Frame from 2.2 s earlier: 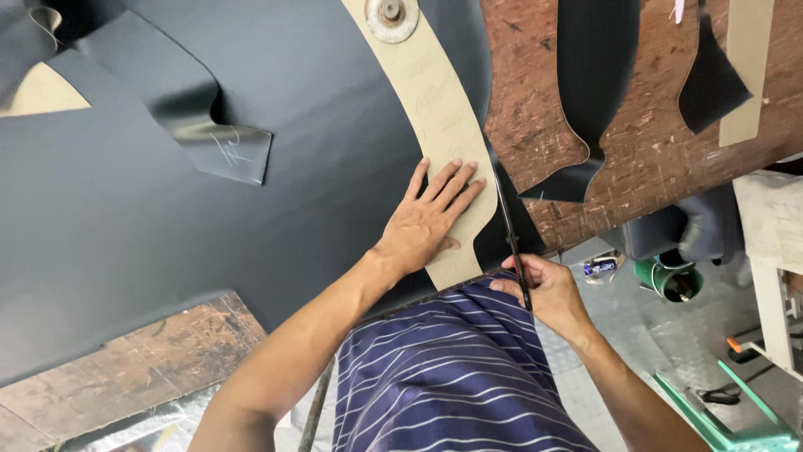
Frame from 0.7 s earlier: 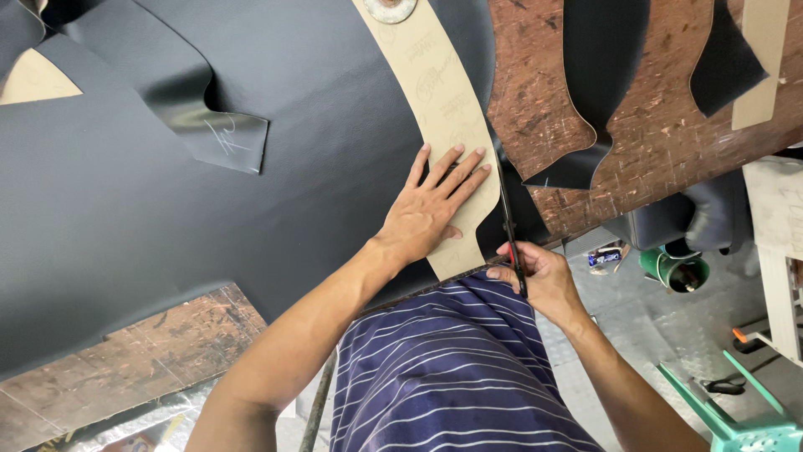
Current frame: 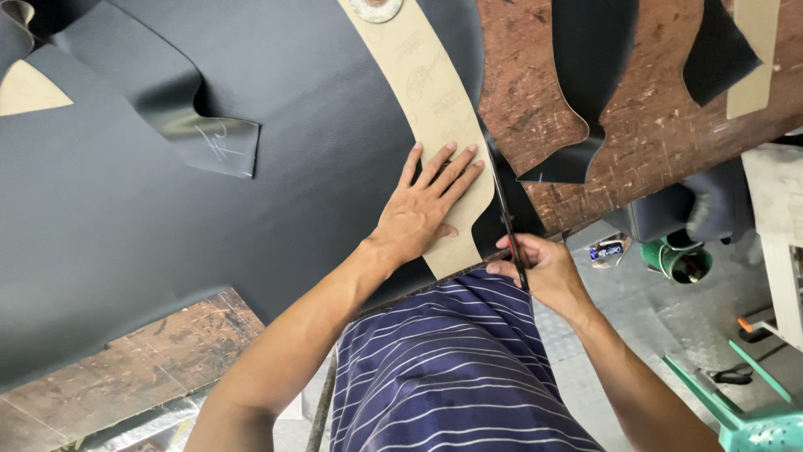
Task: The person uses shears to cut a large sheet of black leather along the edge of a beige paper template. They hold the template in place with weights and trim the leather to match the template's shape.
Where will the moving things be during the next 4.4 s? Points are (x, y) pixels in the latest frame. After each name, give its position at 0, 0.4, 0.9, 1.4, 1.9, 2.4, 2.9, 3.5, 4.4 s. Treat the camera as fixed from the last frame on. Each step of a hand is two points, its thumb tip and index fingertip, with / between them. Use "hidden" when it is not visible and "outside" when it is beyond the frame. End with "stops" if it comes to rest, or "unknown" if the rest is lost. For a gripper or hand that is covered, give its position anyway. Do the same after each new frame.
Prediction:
shears with red and black handles: (507, 218) (507, 218) (507, 207) (505, 203) (530, 216) (515, 242) (494, 233) (485, 196) (483, 202)
long black leather offcut with beige backing: (521, 210) (521, 210) (521, 210) (521, 210) (511, 194) stops
left hand: (453, 240)/(482, 162) (452, 241)/(479, 163) (453, 242)/(480, 161) (451, 243)/(478, 163) (459, 208)/(481, 163) (458, 200)/(466, 170) (457, 206)/(462, 171) (453, 208)/(455, 161) (446, 210)/(454, 170)
right hand: (492, 269)/(498, 250) (494, 266)/(497, 249) (492, 256)/(500, 240) (490, 253)/(500, 239) (516, 271)/(522, 256) (511, 296)/(512, 274) (488, 287)/(491, 265) (475, 251)/(479, 233) (466, 250)/(477, 235)

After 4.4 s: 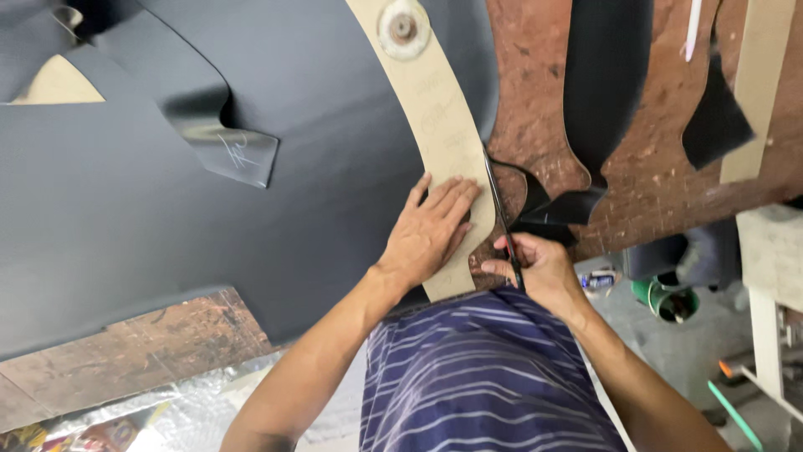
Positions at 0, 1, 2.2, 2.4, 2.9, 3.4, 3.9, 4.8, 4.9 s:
shears with red and black handles: (503, 220) (490, 232) (495, 212) (495, 211) (493, 195) (493, 178) (489, 174) (486, 145) (483, 137)
left hand: (468, 226)/(477, 187) (412, 113)/(382, 45) (433, 133)/(400, 48) (434, 136)/(402, 52) (436, 135)/(405, 51) (440, 133)/(409, 44) (441, 138)/(416, 52) (442, 127)/(418, 36) (443, 129)/(417, 38)
right hand: (486, 266)/(497, 252) (476, 277)/(484, 264) (480, 256)/(487, 242) (483, 257)/(489, 244) (482, 243)/(488, 229) (482, 230)/(490, 218) (474, 223)/(483, 209) (471, 196)/(483, 181) (467, 189)/(479, 175)

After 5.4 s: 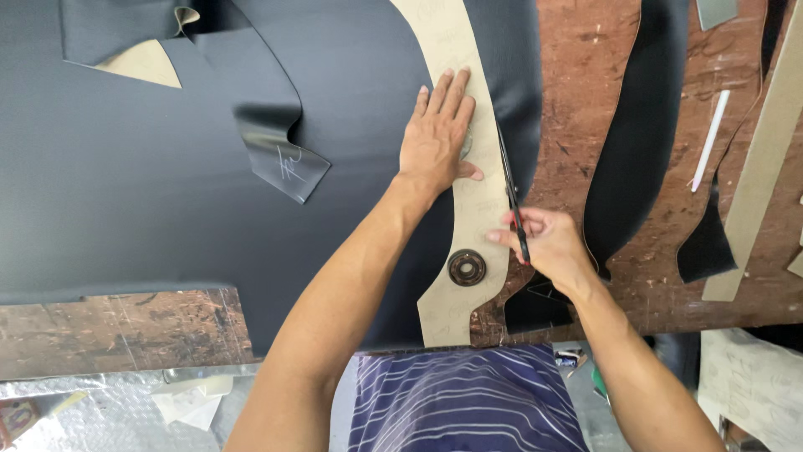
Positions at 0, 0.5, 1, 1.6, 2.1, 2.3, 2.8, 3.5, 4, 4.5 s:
shears with red and black handles: (511, 190) (511, 176) (512, 166) (505, 167) (502, 162) (500, 160) (507, 149) (510, 126) (517, 110) (513, 94)
left hand: (475, 179)/(466, 97) (478, 179)/(467, 98) (463, 75)/(449, 42) (445, 15)/outside (458, 21)/outside (458, 18)/outside (462, 20)/outside outside (462, 4)/outside (453, 8)/outside
right hand: (491, 237)/(501, 225) (491, 223)/(499, 211) (493, 213)/(501, 200) (487, 215)/(497, 205) (484, 212)/(492, 198) (483, 210)/(490, 197) (488, 198)/(497, 186) (494, 173)/(501, 162) (499, 166)/(506, 152) (495, 150)/(504, 137)

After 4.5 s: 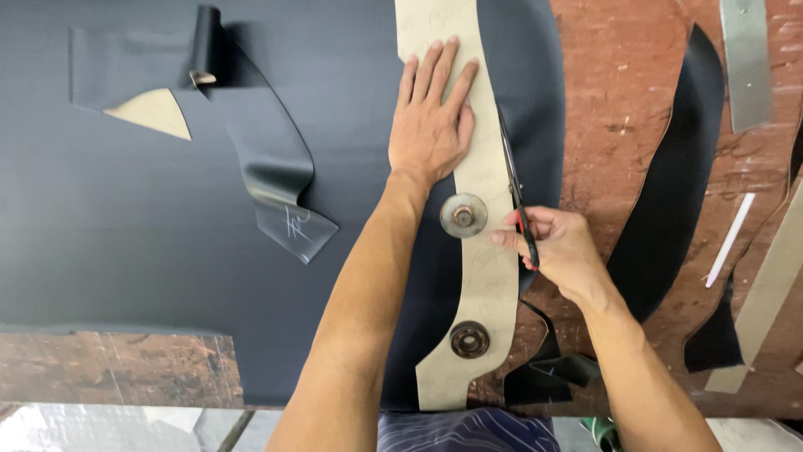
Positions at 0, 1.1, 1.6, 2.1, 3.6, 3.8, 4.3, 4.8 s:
shears with red and black handles: (514, 188) (506, 150) (500, 137) (496, 128) (471, 108) (470, 104) (473, 80) (469, 46)
left hand: (464, 108)/(472, 60) (467, 105)/(477, 51) (463, 105)/(472, 47) (464, 103)/(471, 45) outside outside outside outside
right hand: (494, 239)/(503, 225) (482, 200)/(493, 191) (479, 184)/(488, 180) (473, 173)/(480, 170) (445, 164)/(456, 157) (444, 160)/(454, 152) (444, 138)/(455, 131) (446, 107)/(454, 102)

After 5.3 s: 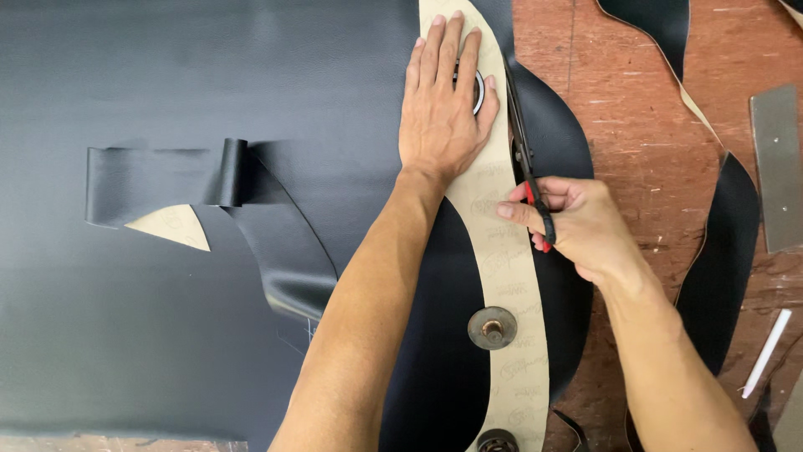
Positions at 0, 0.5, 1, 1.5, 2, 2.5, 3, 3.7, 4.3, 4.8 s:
shears with red and black handles: (523, 156) (523, 150) (523, 148) (526, 149) (527, 148) (531, 137) (538, 123) (542, 104) (533, 84) (526, 66)
left hand: (489, 82)/(474, 30) (489, 78)/(474, 26) (489, 77)/(474, 24) (491, 79)/(477, 25) (490, 79)/(475, 26) (489, 83)/(472, 31) (491, 87)/(473, 33) (493, 94)/(475, 38) stops
right hand: (502, 212)/(509, 204) (505, 209)/(510, 200) (509, 207)/(510, 198) (515, 207)/(512, 198) (513, 206)/(512, 198) (513, 198)/(519, 190) (528, 186)/(535, 172) (545, 175)/(547, 155) (547, 151)/(548, 133) (544, 131)/(551, 109)

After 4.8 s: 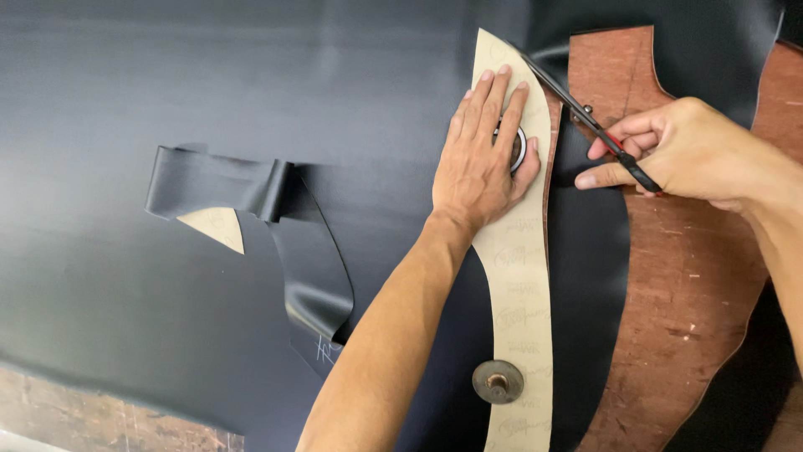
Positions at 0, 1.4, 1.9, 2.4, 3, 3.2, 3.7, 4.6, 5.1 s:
shears with red and black handles: (581, 114) (582, 87) (708, 296) outside outside outside (783, 405) outside outside
round silver metal weight: (498, 382) (498, 382) (498, 382) (498, 382) (498, 382) outside (534, 388) (528, 349) (528, 349)
flat rectangular metal plate: outside outside outside outside outside outside (727, 407) outside outside
long black leather offcut with beige backing: (590, 245) (590, 245) (611, 228) outside outside outside (666, 366) stops
left hand: (533, 143)/(521, 84) (534, 144)/(522, 90) (554, 111)/(538, 56) (548, 196)/(574, 131) outside outside/(496, 442) (529, 390)/(536, 366) outside outside
right hand: (586, 186)/(600, 162) (598, 152)/(609, 127) (752, 384)/(746, 356) outside outside outside (724, 414)/(771, 425) outside outside

